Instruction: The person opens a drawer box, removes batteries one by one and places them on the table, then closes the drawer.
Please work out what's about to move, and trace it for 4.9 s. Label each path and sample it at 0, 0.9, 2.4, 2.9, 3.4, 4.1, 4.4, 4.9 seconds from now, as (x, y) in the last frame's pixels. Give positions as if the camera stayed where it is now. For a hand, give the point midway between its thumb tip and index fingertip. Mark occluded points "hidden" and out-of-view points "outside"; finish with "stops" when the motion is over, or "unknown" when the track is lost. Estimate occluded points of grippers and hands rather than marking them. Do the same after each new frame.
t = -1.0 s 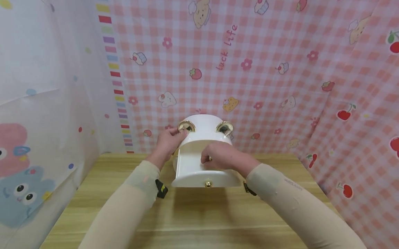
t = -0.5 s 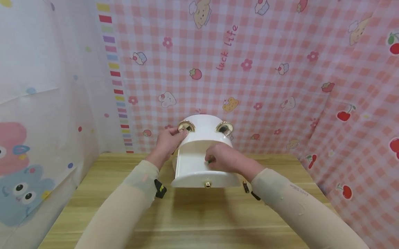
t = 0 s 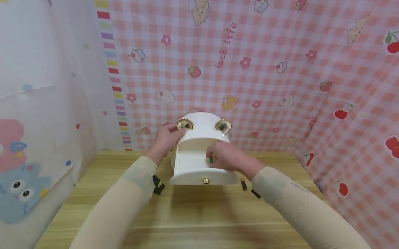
green and gold battery: (211, 159) (220, 150) (247, 183) stops
right hand: (207, 161) (219, 152) (244, 179) (243, 179) (242, 180) (242, 171) (242, 169) (225, 200)

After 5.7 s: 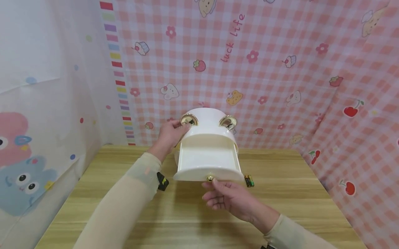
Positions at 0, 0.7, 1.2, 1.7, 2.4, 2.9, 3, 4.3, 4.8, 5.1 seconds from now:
white arch-front drawer with gold knob: (209, 165) (208, 163) (208, 157) (207, 152) (208, 146) stops
right hand: (206, 181) (206, 176) (206, 170) (204, 162) (205, 153) (205, 149) (205, 149) (202, 159) stops

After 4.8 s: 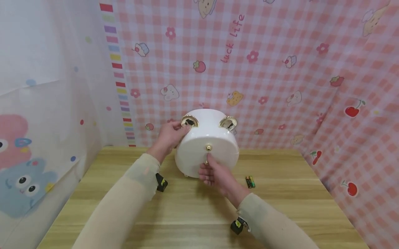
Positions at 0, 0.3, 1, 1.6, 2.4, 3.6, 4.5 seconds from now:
white rectangular drawer with gold knob: (206, 160) (206, 160) (206, 161) (206, 162) (207, 164) (209, 173) (209, 176)
left hand: (188, 125) (188, 125) (188, 125) (188, 124) (190, 117) stops
right hand: (203, 158) (204, 158) (203, 162) (203, 164) (203, 166) (206, 181) (204, 189)

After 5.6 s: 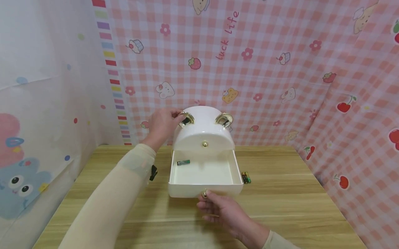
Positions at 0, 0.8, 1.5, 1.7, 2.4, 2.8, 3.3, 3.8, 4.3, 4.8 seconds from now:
dark teal and silver battery: (183, 163) hidden hidden hidden hidden hidden hidden (198, 176) stops
left hand: (185, 115) (185, 115) (185, 114) (185, 114) (185, 123) (186, 124) (186, 123) (185, 123) (186, 120) (187, 124)
right hand: (201, 192) (200, 196) (195, 169) (188, 174) (184, 182) (185, 182) (189, 178) (196, 179) stops

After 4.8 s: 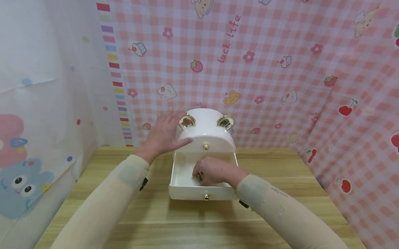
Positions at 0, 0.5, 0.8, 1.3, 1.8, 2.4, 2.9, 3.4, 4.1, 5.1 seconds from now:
dark teal and silver battery: (199, 177) (200, 176) (201, 174) (200, 174) (199, 176) (203, 173) (203, 171) (223, 153) (260, 163) (252, 179)
right hand: (197, 179) (198, 179) (199, 175) (200, 173) (199, 176) (202, 176) (200, 173) (220, 153) (254, 159) (247, 176)

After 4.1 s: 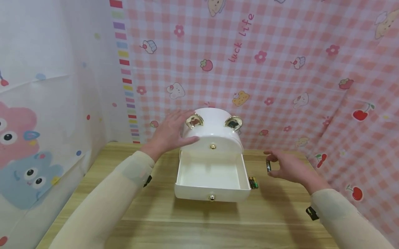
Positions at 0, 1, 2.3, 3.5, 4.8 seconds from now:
dark teal and silver battery: (269, 166) (260, 182) stops
right hand: (261, 161) (253, 177) (253, 178) (256, 173) (229, 167)

